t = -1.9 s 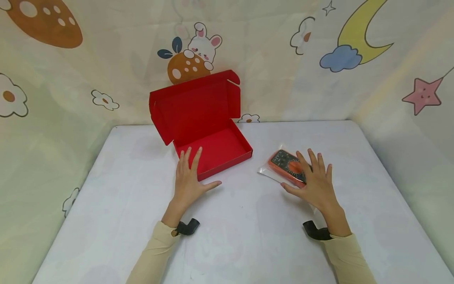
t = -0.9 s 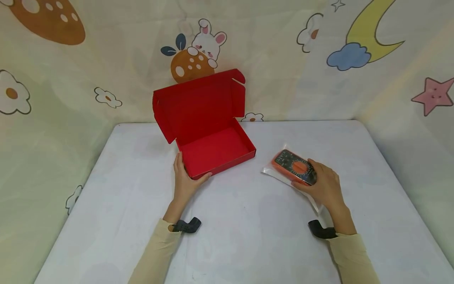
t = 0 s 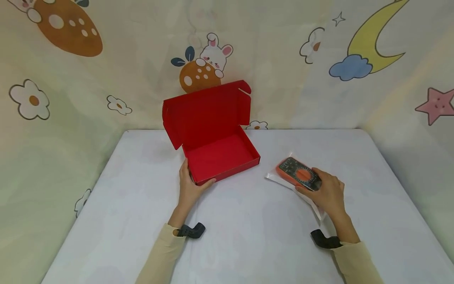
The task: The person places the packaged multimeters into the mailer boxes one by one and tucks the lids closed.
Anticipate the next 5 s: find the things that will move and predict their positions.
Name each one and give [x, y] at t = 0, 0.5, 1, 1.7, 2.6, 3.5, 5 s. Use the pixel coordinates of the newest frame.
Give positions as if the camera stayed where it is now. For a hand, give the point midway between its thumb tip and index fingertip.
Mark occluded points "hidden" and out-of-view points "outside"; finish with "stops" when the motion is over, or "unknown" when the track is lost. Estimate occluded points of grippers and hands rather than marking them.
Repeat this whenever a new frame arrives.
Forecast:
orange multimeter in plastic bag: [300, 175] [302, 175] [297, 169] [280, 162] [260, 157] [246, 154] [228, 151]
right hand: [308, 180] [309, 179] [304, 172] [287, 165] [269, 158] [254, 155] [233, 151]

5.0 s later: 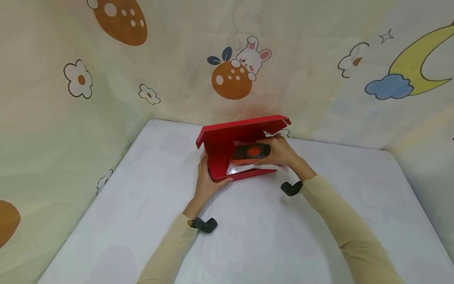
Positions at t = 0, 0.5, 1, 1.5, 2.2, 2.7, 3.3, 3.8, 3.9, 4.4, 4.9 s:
orange multimeter in plastic bag: [252, 154] [237, 155] [231, 156] [230, 155] [234, 155] [239, 154] [244, 155] stops
left hand: [221, 165] [220, 165] [220, 165] [220, 166] [220, 165] [218, 164] [209, 156] [207, 150] [206, 149] [215, 149] [214, 155]
right hand: [256, 154] [243, 156] [237, 156] [236, 156] [242, 154] [258, 149] [286, 135] [279, 134] [277, 132] [274, 132] [276, 137]

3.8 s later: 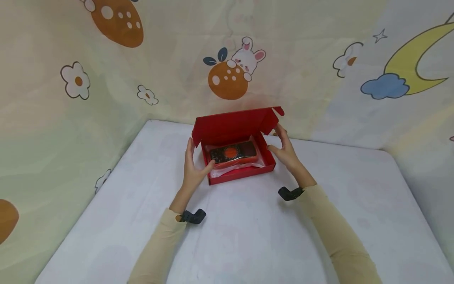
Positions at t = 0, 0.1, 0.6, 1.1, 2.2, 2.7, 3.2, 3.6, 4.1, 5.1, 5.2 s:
red cardboard mailer box: [236, 146] [236, 144] [236, 144] [237, 148] [238, 154] [239, 155] [239, 155] [238, 155] [238, 157] stops
left hand: [203, 150] [202, 149] [211, 149] [210, 155] [207, 149] [211, 158] [211, 165] [213, 170] [213, 180] [214, 187] [214, 187]
right hand: [274, 134] [273, 132] [270, 131] [271, 136] [289, 132] [281, 143] [280, 150] [280, 155] [279, 167] [277, 173] [276, 173]

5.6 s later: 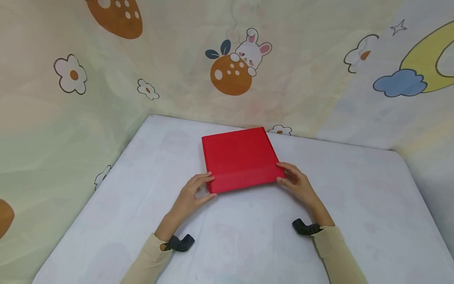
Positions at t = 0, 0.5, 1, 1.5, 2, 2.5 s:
left hand: [216, 189] [216, 189] [214, 188] [212, 186] [215, 175] [214, 173]

